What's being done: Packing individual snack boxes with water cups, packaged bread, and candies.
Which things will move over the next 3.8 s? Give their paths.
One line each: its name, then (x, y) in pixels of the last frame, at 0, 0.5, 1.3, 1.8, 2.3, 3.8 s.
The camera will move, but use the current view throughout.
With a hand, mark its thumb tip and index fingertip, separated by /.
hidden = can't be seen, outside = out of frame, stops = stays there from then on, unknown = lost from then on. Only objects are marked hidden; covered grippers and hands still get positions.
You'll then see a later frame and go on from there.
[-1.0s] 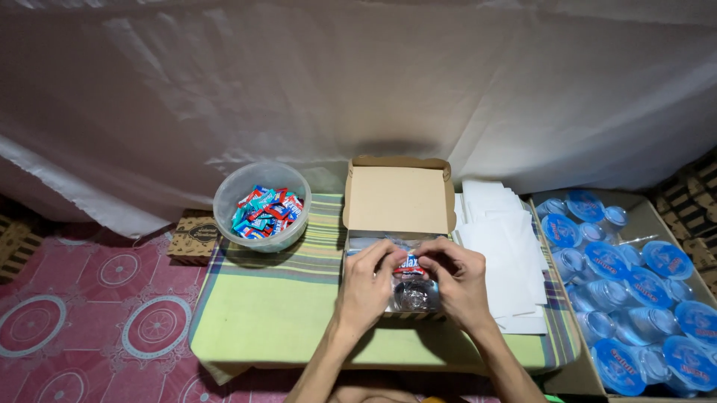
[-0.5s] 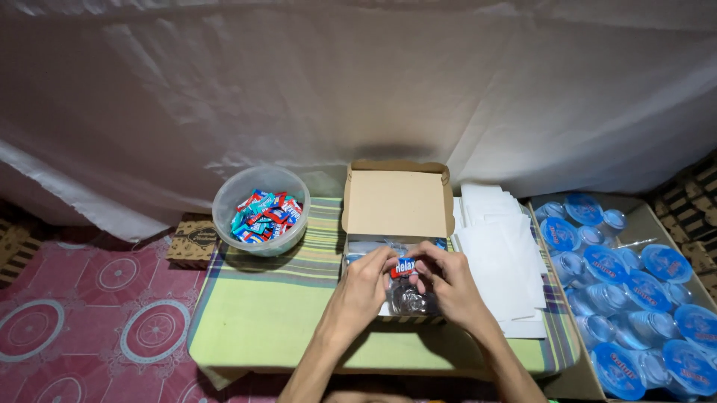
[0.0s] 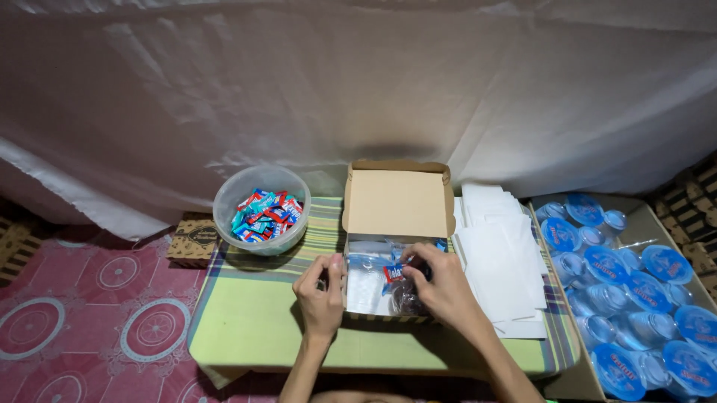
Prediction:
red and blue wrapped candy: (394, 273) (389, 282) (379, 303) (379, 303) hidden hidden
left hand: (337, 260)/(343, 271) (337, 261)/(339, 261) (348, 227)/(344, 212) (331, 275)/(336, 232) (358, 314)/(350, 266) (353, 331)/(349, 303)
right hand: (407, 273)/(402, 266) (410, 270)/(406, 267) (449, 221)/(457, 209) (453, 263)/(449, 237) (450, 316)/(444, 286) (428, 288)/(449, 240)

